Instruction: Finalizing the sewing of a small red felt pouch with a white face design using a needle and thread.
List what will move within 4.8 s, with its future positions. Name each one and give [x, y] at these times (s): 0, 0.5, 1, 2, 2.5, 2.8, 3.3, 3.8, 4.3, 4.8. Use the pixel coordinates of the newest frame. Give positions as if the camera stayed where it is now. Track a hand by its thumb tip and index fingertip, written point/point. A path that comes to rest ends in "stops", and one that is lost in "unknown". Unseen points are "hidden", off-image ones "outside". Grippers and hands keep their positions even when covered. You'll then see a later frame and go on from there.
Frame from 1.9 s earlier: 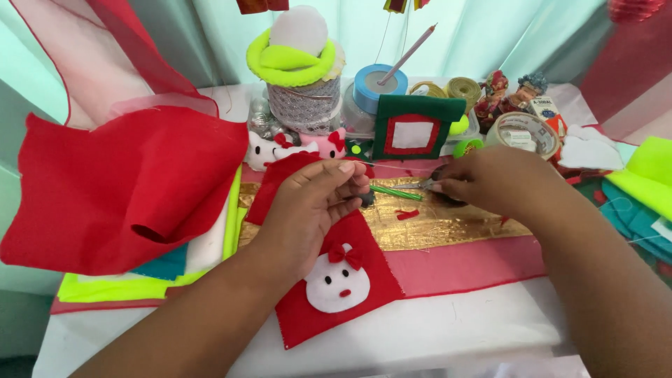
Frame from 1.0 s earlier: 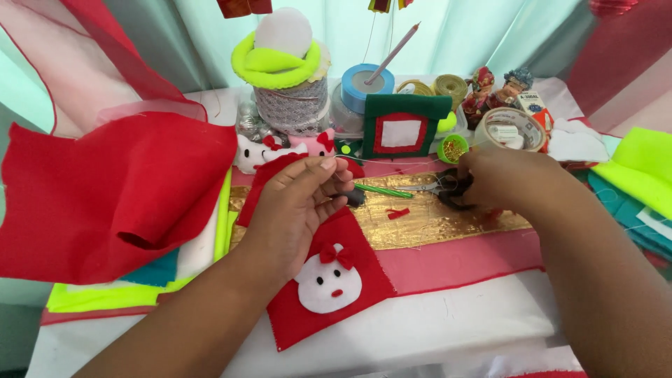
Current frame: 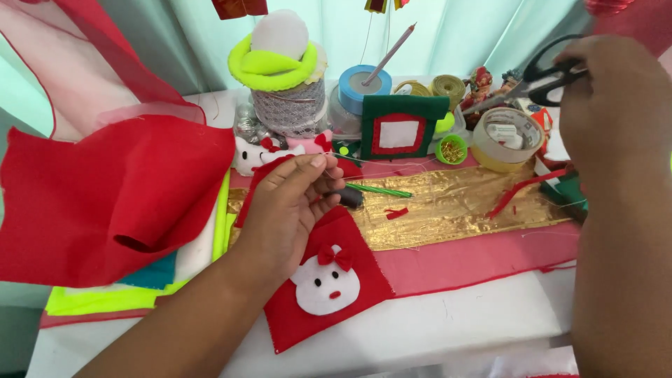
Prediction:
black-handled scissors: [522, 89] [423, 188] [403, 182] [405, 201] [407, 203] [405, 212] [444, 168] [460, 203] [498, 220] [498, 220]
white sewing thread: [359, 162] [358, 170] [356, 176] [362, 192] [364, 195] [359, 188] [353, 169] [333, 157] [368, 180] [350, 163]
left hand: [321, 159]/[335, 156] [330, 167]/[344, 168] [334, 170]/[349, 170] [347, 180]/[361, 181] [353, 184]/[364, 188] [350, 181]/[363, 184] [336, 173]/[353, 173] [307, 154]/[326, 145] [349, 180]/[367, 183] [334, 169]/[353, 166]
right hand: [587, 84]/[562, 56] [442, 185]/[428, 167] [426, 207]/[437, 189] [426, 218]/[437, 222] [430, 217]/[445, 228] [428, 223]/[440, 233] [463, 178]/[472, 189] [481, 210]/[502, 232] [398, 193]/[391, 174] [434, 189]/[446, 189]

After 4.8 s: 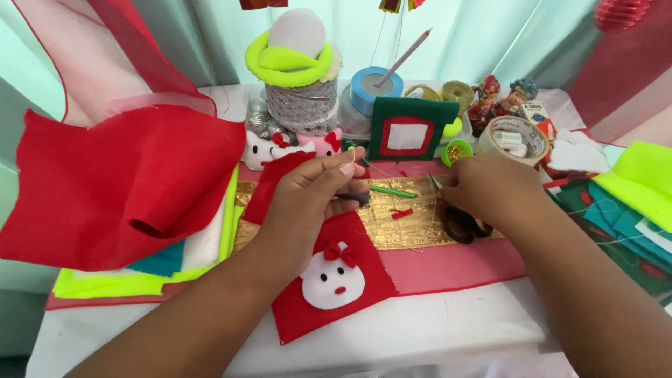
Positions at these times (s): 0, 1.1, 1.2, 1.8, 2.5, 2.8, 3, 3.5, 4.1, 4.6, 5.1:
white sewing thread: [363, 162] [387, 177] [384, 191] [397, 207] [384, 217] [385, 206] [390, 203] [392, 194] [392, 199] [388, 197] [389, 193]
left hand: [348, 166]/[365, 165] [371, 182]/[378, 191] [379, 190]/[384, 199] [389, 212]/[396, 215] [384, 204]/[392, 214] [374, 188]/[383, 197] [376, 191]/[384, 201] [382, 190]/[392, 197] [383, 201]/[389, 208] [379, 195]/[384, 203] [378, 199]/[383, 197]
right hand: [440, 192]/[451, 193] [404, 196]/[398, 176] [399, 205]/[384, 178] [396, 204]/[386, 197] [390, 223]/[382, 227] [396, 221]/[389, 218] [403, 211]/[395, 212] [399, 195]/[393, 187] [398, 188]/[398, 178] [393, 191]/[385, 192] [398, 186]/[395, 185]

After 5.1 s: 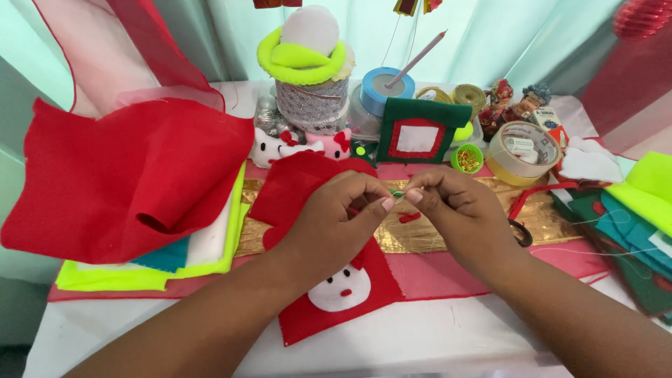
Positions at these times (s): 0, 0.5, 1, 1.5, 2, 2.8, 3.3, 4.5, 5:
white sewing thread: [399, 196] [400, 202] [401, 203] [398, 205] [399, 203] [399, 207] [398, 209] [394, 209] [390, 207]
left hand: [388, 202]/[392, 200] [393, 209]/[393, 201] [392, 208]/[394, 199] [393, 209]/[394, 201] [386, 209]/[391, 207] [393, 211]/[394, 203] [392, 211]/[395, 205] [381, 214]/[389, 209] [378, 211]/[386, 207]
right hand: [408, 189]/[405, 188] [405, 188]/[398, 186] [400, 195]/[393, 191] [401, 196]/[394, 193] [408, 190]/[400, 190] [404, 194]/[395, 194] [405, 195]/[395, 195] [403, 198]/[391, 196] [402, 198]/[388, 196]

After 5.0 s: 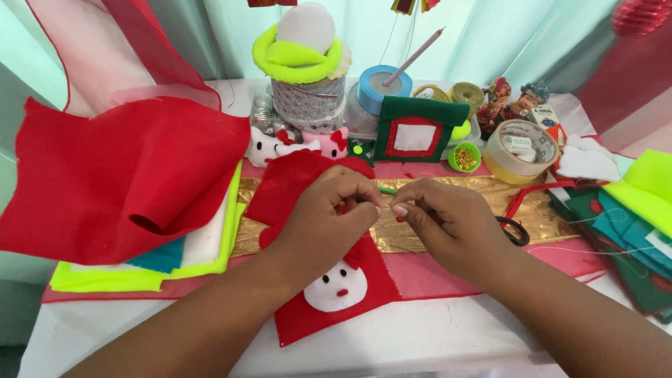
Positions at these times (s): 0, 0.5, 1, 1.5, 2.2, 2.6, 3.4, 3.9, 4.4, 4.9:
white sewing thread: [386, 207] [389, 202] [394, 202] [389, 201] [403, 192] [383, 183] [388, 202] [387, 223] [391, 201] [395, 198]
left hand: [374, 210]/[382, 207] [373, 201]/[383, 200] [385, 204]/[387, 202] [382, 203]/[384, 208] [370, 202]/[375, 207] [349, 182]/[359, 193] [378, 203]/[383, 210] [389, 208]/[395, 215] [380, 196]/[386, 205] [383, 200]/[391, 212]
right hand: [398, 197]/[384, 196] [402, 196]/[388, 193] [401, 196]/[390, 195] [399, 198]/[387, 193] [432, 161]/[413, 154] [413, 180]/[399, 174] [391, 206]/[387, 200] [396, 225]/[389, 225] [397, 215]/[394, 211] [400, 197]/[399, 186]

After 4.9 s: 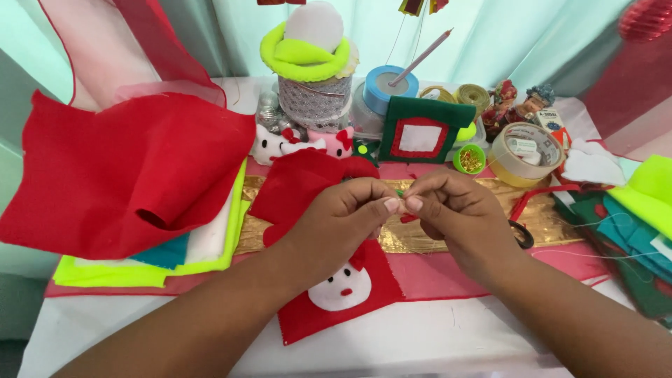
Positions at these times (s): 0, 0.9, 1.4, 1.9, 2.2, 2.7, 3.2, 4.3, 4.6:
left hand: [392, 203]/[399, 215] [399, 213]/[402, 213] [391, 200]/[395, 200] [396, 211]/[392, 202] [394, 215]/[395, 206] [392, 209]/[399, 210] [384, 206]/[391, 206] [379, 205]/[389, 207] [384, 212]/[390, 212]
right hand: [407, 201]/[407, 190] [408, 198]/[403, 195] [407, 207]/[400, 207] [410, 202]/[401, 201] [410, 198]/[402, 196] [403, 199]/[398, 192] [431, 191]/[426, 164] [451, 177]/[444, 151] [414, 197]/[403, 181]

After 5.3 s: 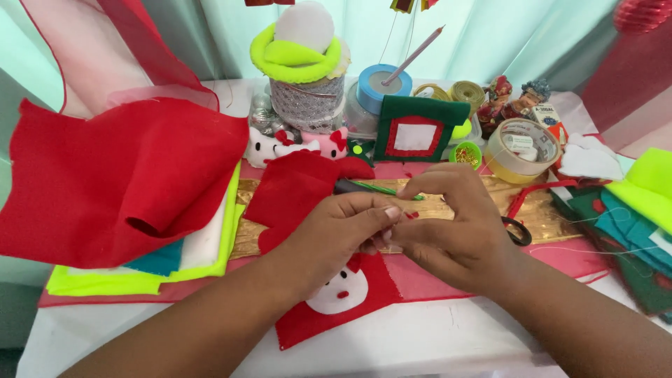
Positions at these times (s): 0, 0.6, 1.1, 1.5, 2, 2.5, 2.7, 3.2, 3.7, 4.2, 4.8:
white sewing thread: [397, 225] [394, 216] [397, 200] [394, 199] [395, 203] [396, 201] [399, 204] [403, 207] [393, 194] [395, 199] [391, 207]
left hand: [396, 208]/[410, 221] [398, 203]/[405, 239] [391, 203]/[392, 223] [388, 199]/[391, 220] [388, 207]/[394, 209] [384, 200]/[389, 210] [385, 202]/[385, 205] [394, 215]/[405, 209] [382, 191]/[382, 192] [378, 186]/[377, 190] [384, 194]/[383, 193]
right hand: [397, 235]/[389, 235] [406, 217]/[392, 216] [407, 210]/[403, 207] [403, 201]/[397, 203] [394, 203]/[403, 202] [398, 200]/[391, 197] [405, 202]/[399, 205] [401, 200]/[400, 219] [405, 192]/[393, 197] [415, 193]/[392, 192] [396, 215]/[371, 186]

